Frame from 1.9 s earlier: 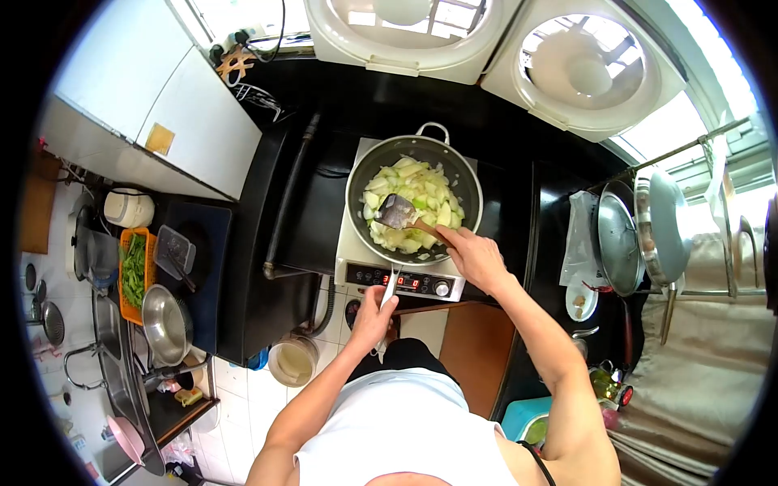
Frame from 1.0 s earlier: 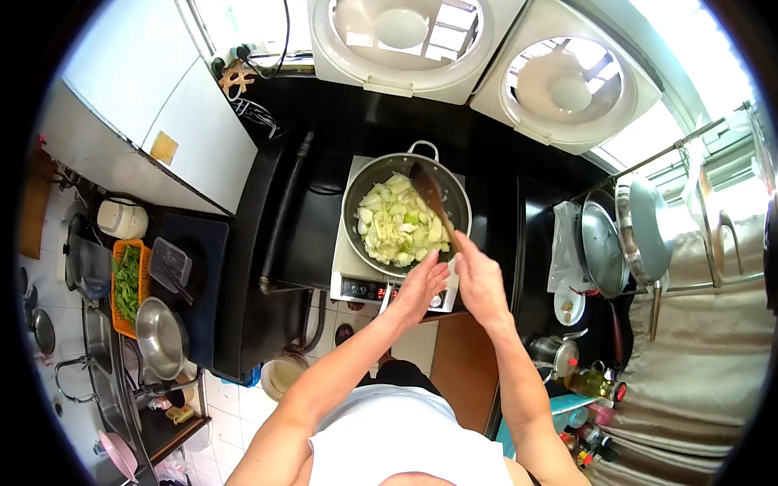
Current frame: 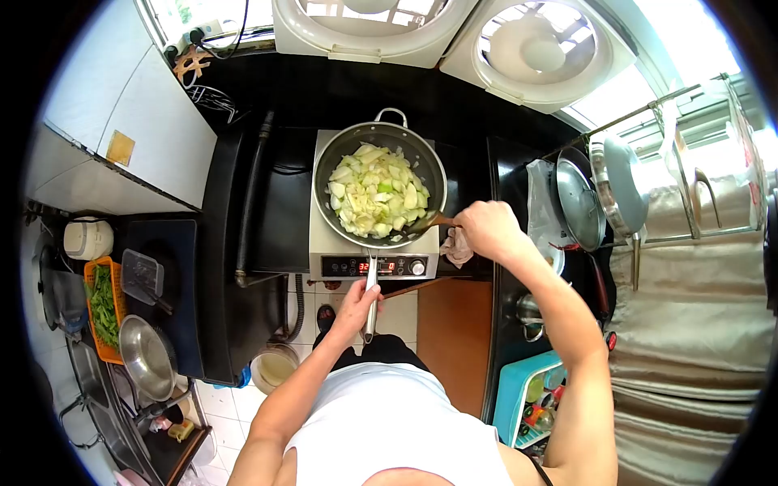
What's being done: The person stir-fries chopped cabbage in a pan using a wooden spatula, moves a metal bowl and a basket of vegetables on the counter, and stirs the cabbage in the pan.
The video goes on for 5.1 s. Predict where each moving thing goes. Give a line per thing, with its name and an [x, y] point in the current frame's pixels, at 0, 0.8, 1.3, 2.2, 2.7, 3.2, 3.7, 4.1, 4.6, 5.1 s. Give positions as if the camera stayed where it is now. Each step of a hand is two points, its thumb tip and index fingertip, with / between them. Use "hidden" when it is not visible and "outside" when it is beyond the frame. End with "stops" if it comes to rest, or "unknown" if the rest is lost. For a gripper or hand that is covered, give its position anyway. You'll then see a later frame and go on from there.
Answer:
wooden spatula: [435, 220] [406, 212] [422, 195] [443, 169] [407, 167] [393, 164] [390, 186] [378, 202] [377, 214] [382, 211]
metal bowl: [147, 357] [147, 357] [147, 357] [147, 357] [147, 357] [147, 357] [147, 357] [143, 354] [139, 321] [136, 309]
left hand: [375, 286]/[374, 286] [376, 288]/[380, 291] [375, 287]/[380, 290] [376, 287]/[380, 289] [376, 288]/[382, 291] [373, 293]/[378, 292] [213, 386]/[219, 377] [161, 381]/[163, 374] [146, 359]/[146, 351] [124, 362]/[128, 359]
right hand: [466, 229]/[463, 226] [442, 200]/[441, 199] [448, 185]/[447, 184] [460, 179]/[453, 173] [429, 189]/[424, 178] [411, 183]/[400, 171] [426, 210]/[418, 195] [409, 237]/[406, 216] [401, 256]/[402, 235] [402, 257]/[402, 235]

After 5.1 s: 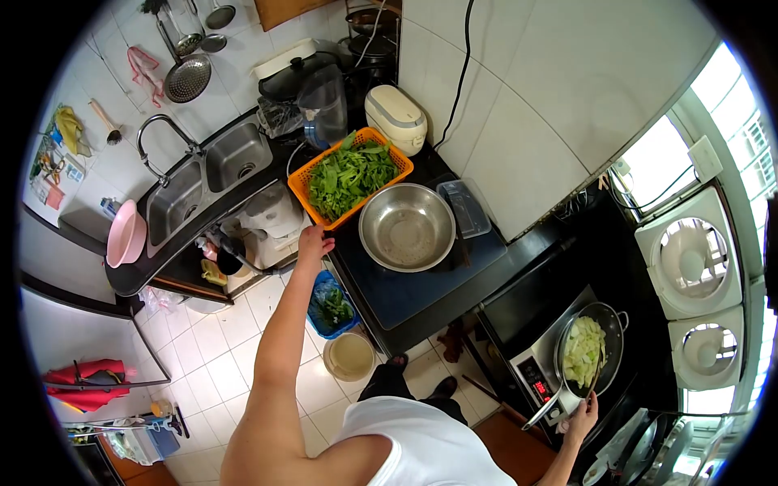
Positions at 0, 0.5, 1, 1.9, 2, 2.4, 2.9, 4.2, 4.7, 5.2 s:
wooden spatula: [597, 371] [595, 369] [588, 374] [587, 386] [589, 388] [600, 399] [601, 401] [592, 400] [586, 379] [587, 365]
left hand: [321, 222]/[321, 223] [318, 218]/[318, 213] [315, 326]/[319, 326] [383, 392]/[382, 390] [388, 399]/[387, 397] [383, 412]/[381, 408] [504, 409]/[499, 406] unknown
right hand: [582, 402]/[589, 391] [582, 397]/[588, 387] [578, 401]/[581, 393] [579, 413]/[582, 403] [582, 413]/[584, 403] [600, 419]/[598, 409] [603, 420]/[600, 410] [601, 415]/[595, 408] [593, 393]/[588, 386] [595, 381]/[589, 374]

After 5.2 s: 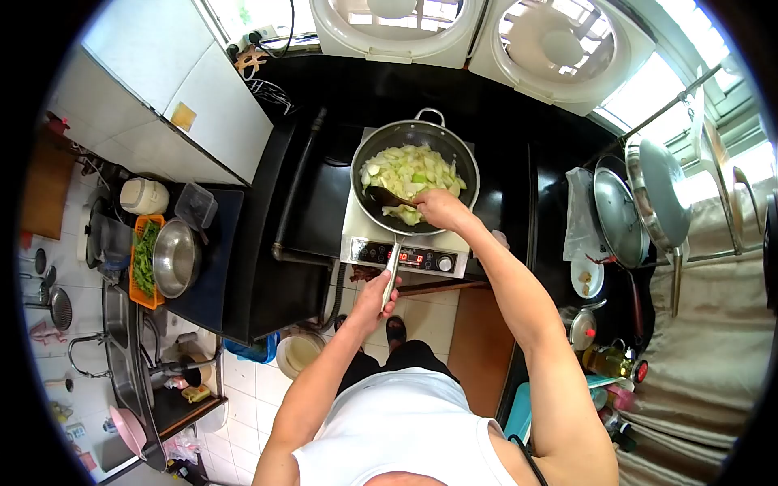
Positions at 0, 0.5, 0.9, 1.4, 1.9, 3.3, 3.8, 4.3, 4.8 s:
wooden spatula: [394, 199] [386, 183] [391, 171] [391, 171] [409, 161] [466, 185] [469, 206] [454, 211] [457, 212]
right hand: [422, 205]/[413, 204] [418, 200]/[407, 190] [424, 191]/[411, 180] [418, 188]/[408, 180] [428, 177]/[420, 168] [474, 206]/[471, 196] [477, 230]/[475, 221] [472, 240]/[469, 232] [486, 224]/[482, 222]

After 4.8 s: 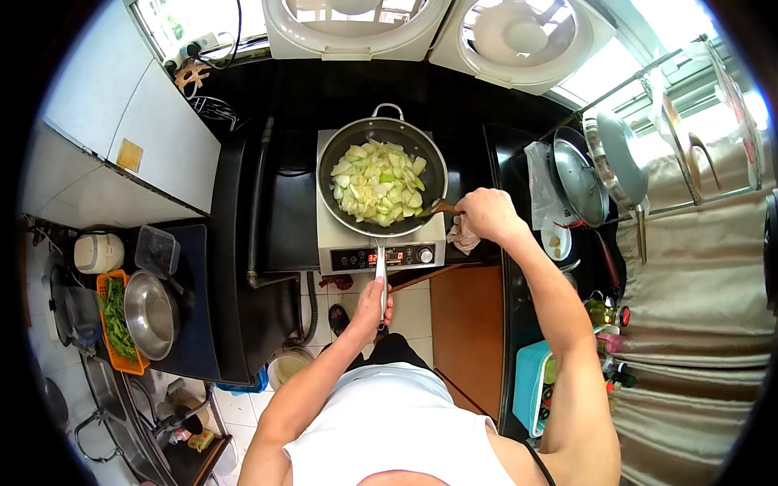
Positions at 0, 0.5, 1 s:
right hand: [471, 215]/[465, 213] [467, 201]/[459, 197] [468, 199]/[454, 197]

